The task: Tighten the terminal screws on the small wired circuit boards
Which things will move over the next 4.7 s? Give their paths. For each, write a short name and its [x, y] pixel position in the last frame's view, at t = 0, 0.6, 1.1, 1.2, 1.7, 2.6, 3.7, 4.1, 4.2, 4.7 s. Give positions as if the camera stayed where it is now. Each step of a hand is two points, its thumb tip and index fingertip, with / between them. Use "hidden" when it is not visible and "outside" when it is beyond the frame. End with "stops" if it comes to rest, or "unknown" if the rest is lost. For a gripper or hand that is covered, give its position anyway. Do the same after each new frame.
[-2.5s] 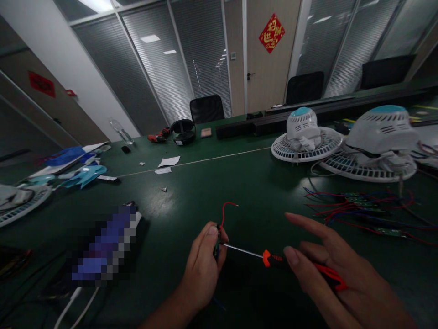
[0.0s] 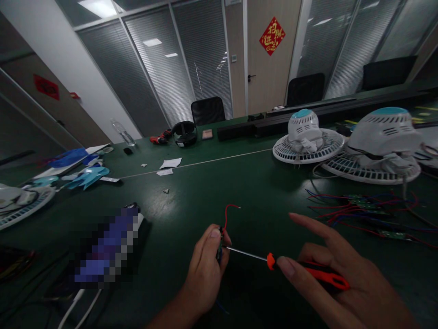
right hand: [288, 258]/[286, 219] [299, 253]/[286, 221] [296, 254]/[291, 217] [296, 253]/[292, 216] [296, 254]/[294, 215] [304, 256]/[296, 219] [302, 260]/[300, 219] [301, 263]/[295, 221] unknown

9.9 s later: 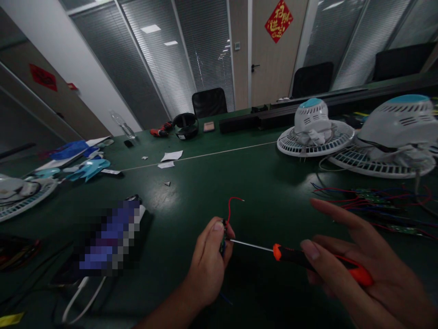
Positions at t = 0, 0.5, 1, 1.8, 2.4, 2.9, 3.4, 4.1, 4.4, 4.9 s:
right hand: [308, 240]/[309, 207] [305, 243]/[314, 207] [312, 237]/[303, 215] [307, 248]/[309, 213] [331, 242]/[306, 214] [308, 240]/[303, 215] [307, 242]/[304, 211] [321, 236]/[300, 215] [307, 242]/[304, 212] [305, 245]/[307, 212]

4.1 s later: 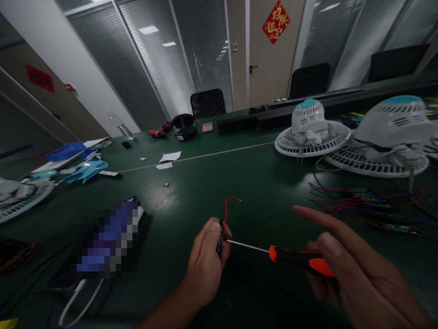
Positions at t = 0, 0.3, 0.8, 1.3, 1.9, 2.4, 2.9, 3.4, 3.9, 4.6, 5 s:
right hand: [317, 236]/[297, 216] [303, 242]/[300, 212] [301, 245]/[303, 212] [312, 247]/[299, 216] [304, 241]/[298, 212] [301, 249]/[300, 214] [316, 241]/[304, 211] [304, 240]/[302, 209] [302, 246]/[303, 211] [305, 239]/[297, 213] [301, 245]/[301, 213]

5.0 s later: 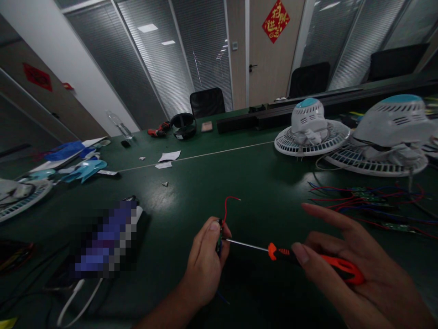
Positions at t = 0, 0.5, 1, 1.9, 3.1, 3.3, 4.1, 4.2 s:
right hand: [300, 244]/[301, 212] [298, 249]/[303, 212] [300, 244]/[294, 213] [306, 251]/[295, 215] [334, 243]/[300, 217] [316, 236]/[297, 219] [302, 245]/[301, 215] [313, 242]/[301, 215]

